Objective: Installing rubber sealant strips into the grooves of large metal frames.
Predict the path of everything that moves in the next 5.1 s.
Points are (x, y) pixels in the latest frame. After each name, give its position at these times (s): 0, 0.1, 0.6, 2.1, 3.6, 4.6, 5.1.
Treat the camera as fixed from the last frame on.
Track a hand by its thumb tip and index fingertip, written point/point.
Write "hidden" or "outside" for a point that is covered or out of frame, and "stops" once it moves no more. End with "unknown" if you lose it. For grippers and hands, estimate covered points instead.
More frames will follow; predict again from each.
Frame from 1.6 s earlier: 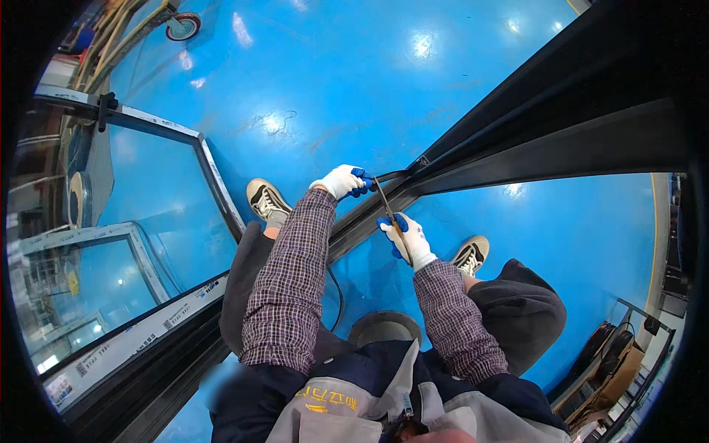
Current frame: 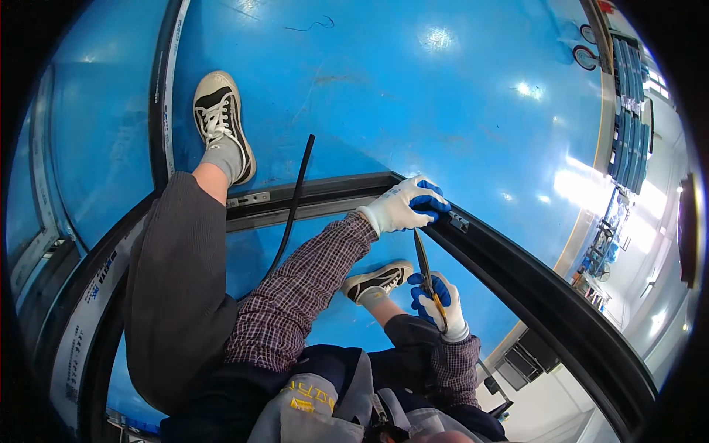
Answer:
black rubber seal end: (430, 214) (435, 215) (432, 205) (446, 204) (438, 201) stops
left hand: (431, 219)/(441, 206) (433, 218)/(443, 204) (423, 210)/(430, 196) (439, 211)/(446, 195) (427, 203)/(431, 188) (441, 215)/(443, 198) (441, 212)/(445, 196)

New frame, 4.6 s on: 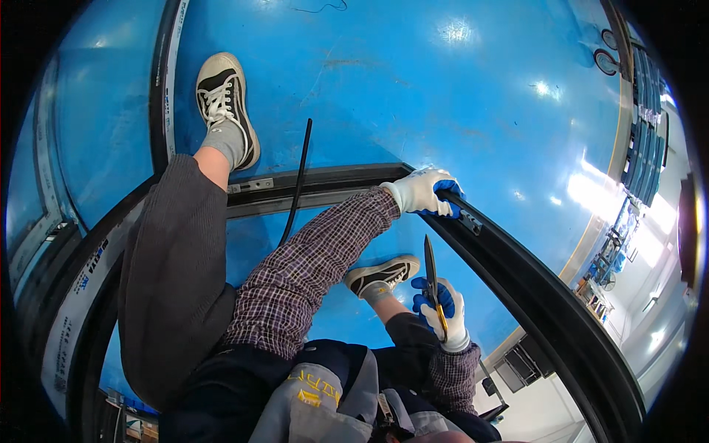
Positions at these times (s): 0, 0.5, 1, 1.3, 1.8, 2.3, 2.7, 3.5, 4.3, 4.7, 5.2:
scissors with yellow handles: (434, 290) (432, 288) (431, 289) (433, 288) (431, 290) (432, 294) (431, 295) (429, 302) (407, 351) (434, 346) (390, 358)
long black rubber strip: (296, 199) (296, 199) (296, 199) (296, 199) (296, 199) (296, 199) (296, 199) (296, 199) (317, 137) (180, 361) (355, 391)
black rubber seal end: (452, 198) (450, 198) (441, 190) (442, 191) (442, 192) (430, 186) (439, 193) hidden hidden hidden hidden
left hand: (451, 211)/(454, 194) (451, 208)/(457, 192) (431, 194)/(443, 179) (431, 194)/(441, 179) (432, 195)/(442, 181) (413, 186)/(432, 175) (423, 192)/(439, 178) (384, 66)/(387, 61) (328, 148)/(304, 140) (380, 269)/(379, 254) (376, 337)/(372, 317)
right hand: (420, 309)/(422, 283) (417, 306)/(420, 280) (416, 307)/(419, 284) (418, 307)/(420, 282) (414, 305)/(420, 282) (415, 310)/(421, 289) (414, 311)/(420, 289) (416, 318)/(420, 292) (396, 369)/(408, 348) (414, 358)/(433, 346) (385, 361)/(403, 351)

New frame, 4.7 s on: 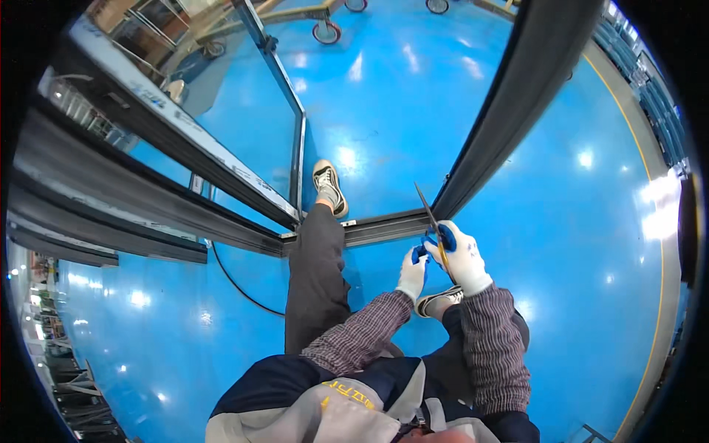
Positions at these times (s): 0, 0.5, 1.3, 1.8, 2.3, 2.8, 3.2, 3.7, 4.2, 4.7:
scissors with yellow handles: (435, 227) (407, 241) (424, 216) (419, 219) (422, 230) (425, 232) (424, 232) (425, 232) (432, 220) (427, 207)
long black rubber strip: (257, 303) (401, 334) (391, 306) (381, 300) (387, 281) (390, 282) (390, 280) (388, 279) (386, 264) (389, 297)
left hand: (422, 255)/(421, 248) (411, 265)/(408, 257) (305, 240)/(304, 233) (309, 222)/(306, 216) (321, 218)/(318, 213) (321, 215)/(316, 211) (336, 212)/(334, 208) (316, 220)/(314, 216) (313, 214)/(311, 207) (436, 224)/(440, 217)
right hand: (430, 248)/(437, 230) (410, 259)/(416, 237) (420, 233)/(426, 210) (418, 244)/(423, 220) (419, 248)/(422, 224) (420, 252)/(424, 226) (418, 252)/(423, 227) (417, 250)/(423, 225) (423, 236)/(430, 214) (417, 235)/(432, 203)

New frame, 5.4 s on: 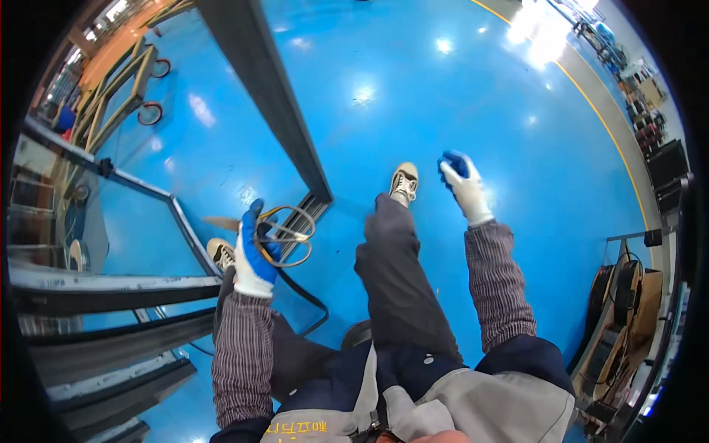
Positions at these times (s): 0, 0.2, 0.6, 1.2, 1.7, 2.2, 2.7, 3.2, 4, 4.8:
scissors with yellow handles: (264, 233) (259, 229) (253, 230) (251, 232) (268, 229) (291, 251) (284, 230) (235, 287) (237, 286) (245, 286)
long black rubber strip: (316, 303) (312, 290) (311, 274) (306, 275) (315, 301) (347, 323) (345, 326) (293, 328) (270, 328) (265, 326)
left hand: (248, 215)/(260, 204) (249, 212)/(258, 204) (241, 216)/(251, 205) (234, 218)/(246, 209) (257, 209)/(266, 199) (285, 247)/(285, 232) (282, 267)/(279, 254) (206, 300)/(211, 289) (220, 306)/(209, 289) (222, 306)/(212, 289)
right hand: (443, 166)/(447, 155) (421, 198)/(423, 194) (405, 202)/(409, 197) (393, 202)/(400, 199) (395, 222)/(394, 199) (321, 266)/(301, 233) (291, 250)/(279, 223) (245, 300)/(229, 284) (255, 305)/(233, 275) (262, 303)/(238, 276)

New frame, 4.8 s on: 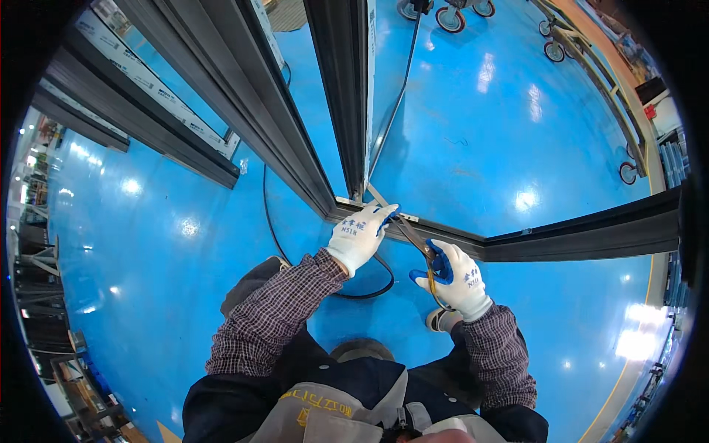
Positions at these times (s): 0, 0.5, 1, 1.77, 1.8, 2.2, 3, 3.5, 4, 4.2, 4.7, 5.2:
scissors with yellow handles: (428, 253) (428, 253) (442, 243) (430, 243) (432, 242) (440, 236) (435, 232) (439, 232) (444, 232) (444, 227) (470, 219) (486, 223)
long black rubber strip: (388, 288) (388, 292) (386, 297) (371, 321) (373, 320) (401, 297) (409, 298) (410, 299) (411, 300) (418, 302) (418, 307) (425, 308)
left hand: (380, 227)/(392, 206) (381, 229)/(391, 210) (381, 229)/(391, 208) (378, 230)/(385, 210) (376, 229)/(382, 208) (414, 241)/(429, 217) (410, 222)/(413, 212) (416, 230)/(417, 223) (412, 218)/(418, 214) (419, 210)/(423, 205) unknown
right hand: (418, 279)/(435, 242) (417, 279)/(434, 244) (423, 267)/(444, 236) (418, 273)/(435, 239) (420, 269)/(437, 235) (435, 253)/(451, 221) (438, 232)/(425, 227) (445, 230)/(426, 229) (424, 244)/(430, 224) (426, 242)/(436, 216) (447, 232)/(458, 209) (463, 231)/(473, 209)

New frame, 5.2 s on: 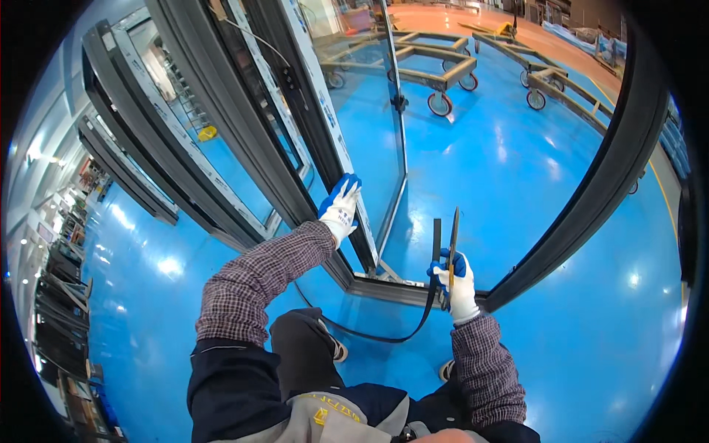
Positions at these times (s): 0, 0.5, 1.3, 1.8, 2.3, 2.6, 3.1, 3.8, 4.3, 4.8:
scissors with yellow handles: (452, 259) (461, 255) (456, 253) (469, 255) (455, 251) (435, 261) (448, 257) (416, 280) (416, 279) (419, 272)
long black rubber strip: (412, 334) (417, 323) (412, 329) (424, 315) (417, 319) (410, 328) (417, 317) (409, 336) (404, 336) (398, 324)
left hand: (351, 226)/(356, 191) (374, 263)/(378, 239) (346, 160)/(341, 119) (382, 266)/(379, 248) (399, 314)/(397, 301) (386, 307)/(386, 286) (377, 298)/(380, 281) (399, 272)/(408, 263) (396, 282)/(401, 261) (380, 250)/(397, 245)
right hand: (432, 268)/(441, 251) (442, 264)/(452, 249) (439, 260)/(448, 248) (449, 260)/(459, 248) (436, 258)/(446, 247) (420, 268)/(430, 256) (427, 264)/(437, 250) (404, 295)/(412, 280) (403, 294)/(410, 279) (404, 287)/(414, 272)

